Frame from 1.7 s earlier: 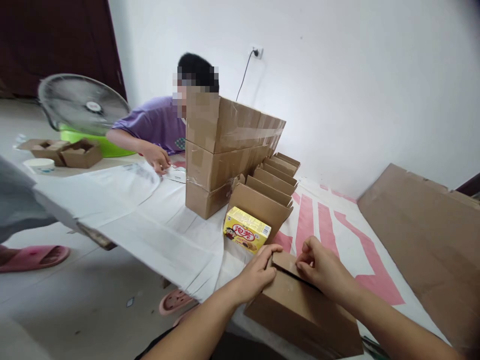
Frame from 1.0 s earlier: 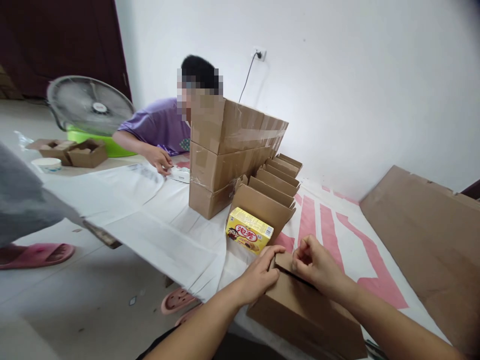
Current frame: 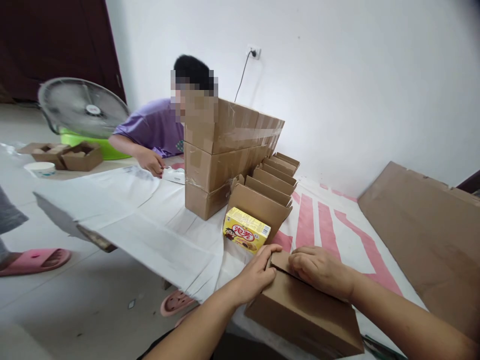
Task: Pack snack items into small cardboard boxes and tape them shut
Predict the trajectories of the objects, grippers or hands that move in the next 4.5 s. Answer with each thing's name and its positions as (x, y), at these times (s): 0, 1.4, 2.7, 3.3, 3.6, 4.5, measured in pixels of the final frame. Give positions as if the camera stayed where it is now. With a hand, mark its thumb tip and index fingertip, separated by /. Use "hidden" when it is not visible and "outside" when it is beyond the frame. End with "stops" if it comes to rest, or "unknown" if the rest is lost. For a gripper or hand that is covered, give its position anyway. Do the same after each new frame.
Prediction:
small brown cardboard box: (301, 307) (300, 309) (302, 308) (301, 310) (301, 309) (299, 297)
left hand: (272, 274)/(282, 250) (282, 273)/(282, 274) (281, 276)/(281, 277) (280, 275)/(281, 276) (282, 272)/(281, 276) (281, 268)/(278, 267)
right hand: (296, 263)/(296, 277) (301, 290)/(297, 293) (295, 282)/(294, 285) (295, 289)/(295, 296) (296, 272)/(293, 279) outside

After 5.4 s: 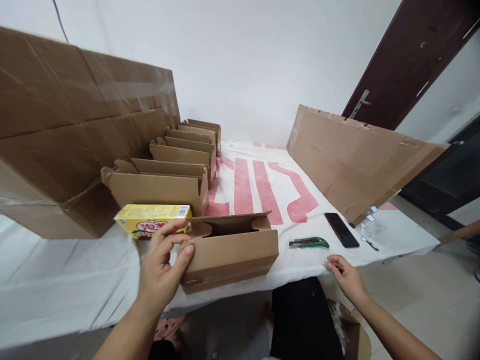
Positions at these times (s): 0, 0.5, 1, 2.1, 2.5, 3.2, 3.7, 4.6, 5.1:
left hand: (191, 244)/(192, 241) (192, 241)/(194, 240) (226, 300)/(228, 304) (283, 294)/(276, 301) (287, 301)/(282, 297) (292, 305)/(283, 305) (290, 301)/(277, 305) (285, 324)/(290, 327) (195, 272)/(204, 266)
right hand: (329, 262)/(326, 261) (332, 262)/(327, 257) (314, 266)/(314, 259) (297, 298)/(293, 294) (287, 302)/(282, 300) (295, 286)/(292, 287) (286, 300)/(284, 303) unknown

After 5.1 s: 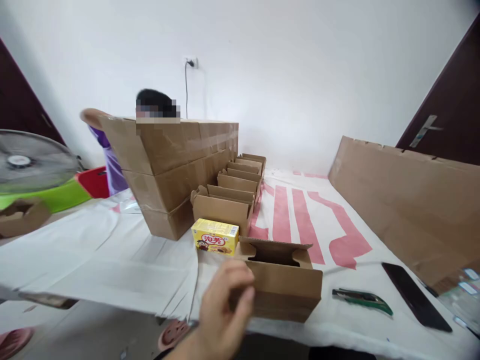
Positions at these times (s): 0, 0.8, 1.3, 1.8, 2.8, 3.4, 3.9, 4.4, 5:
small brown cardboard box: (279, 280) (281, 288) (279, 297) (277, 278) (277, 278) (277, 278) (277, 278) (224, 277) (190, 252)
white and yellow snack pouch: hidden hidden (271, 297) (266, 285) (248, 167) (278, 172) (272, 233) (263, 309) (218, 302)
left hand: (248, 287)/(255, 284) (236, 307)/(245, 285) (226, 317)/(242, 300) (227, 312)/(235, 304) (244, 168)/(242, 166) (256, 176)/(251, 172) (227, 320)/(227, 256) (195, 309)/(197, 262) (174, 279)/(151, 256)

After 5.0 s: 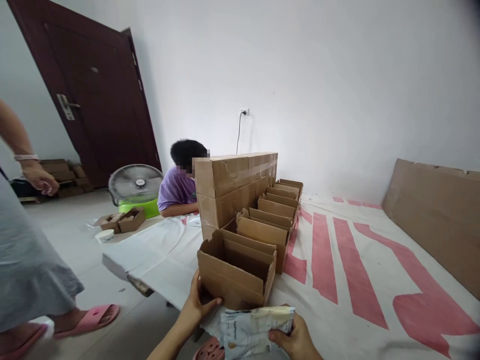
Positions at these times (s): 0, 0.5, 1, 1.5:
small brown cardboard box: (237, 270) (241, 268) (249, 267) (249, 265)
white and yellow snack pouch: (257, 333) (256, 330) (257, 327) (248, 320)
left hand: (219, 294)/(204, 266) (225, 291)/(209, 270) (232, 294)/(217, 271) (216, 313)/(208, 267)
right hand: (271, 335)/(271, 320) (269, 330)/(270, 312) (270, 329)/(276, 313) (262, 323)/(271, 308)

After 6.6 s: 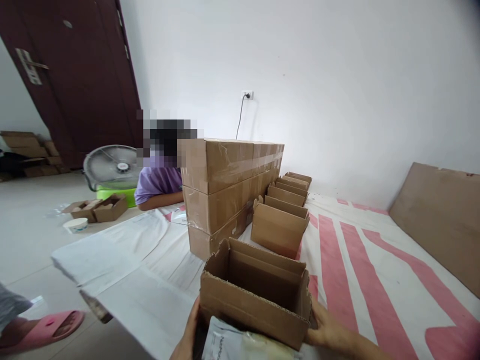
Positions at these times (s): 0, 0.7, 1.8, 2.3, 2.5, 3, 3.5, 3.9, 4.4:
small brown cardboard box: (255, 295) (259, 282) (264, 255) (265, 252) (265, 249) (266, 245) stops
white and yellow snack pouch: (247, 346) (254, 339) (250, 329) (241, 283) (246, 287) (244, 281) (243, 280) (243, 279) (251, 271)
left hand: outside/(201, 294) (212, 356)/(196, 294) (219, 339)/(208, 300) (225, 289)/(213, 264) (263, 302)/(253, 273) (273, 278)/(261, 265) (268, 280)/(265, 271) (273, 281)/(270, 269) (282, 289)/(279, 263)
right hand: (301, 336)/(291, 276) (291, 353)/(296, 269) (284, 294)/(295, 257) (283, 294)/(295, 257) unknown

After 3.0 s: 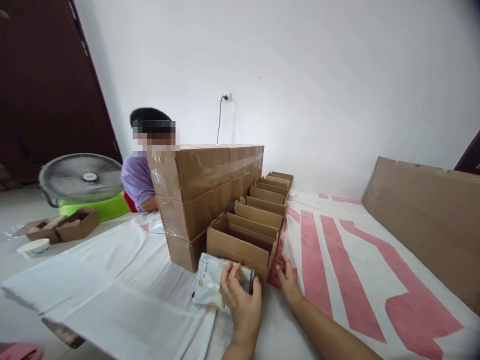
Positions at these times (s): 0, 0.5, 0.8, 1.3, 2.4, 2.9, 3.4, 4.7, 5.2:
white and yellow snack pouch: (223, 283) (223, 282) (223, 281) (232, 273) (238, 270) (229, 270) stops
small brown cardboard box: hidden hidden (151, 286) (151, 286) (151, 286) (151, 286) (196, 312) (305, 354) (305, 353)
green utility knife: hidden hidden hidden hidden hidden hidden hidden outside (373, 297)
left hand: (251, 276)/(240, 265) (248, 278)/(244, 270) (253, 279)/(250, 268) (262, 284)/(258, 261) (248, 281)/(248, 267) (228, 289)/(229, 282) (177, 333)/(169, 328) (265, 322)/(274, 298) (266, 333)/(272, 296)
right hand: (276, 265)/(279, 252) (277, 250)/(285, 224) (276, 248)/(280, 222) (278, 244)/(279, 233) (280, 259)/(283, 250) unknown

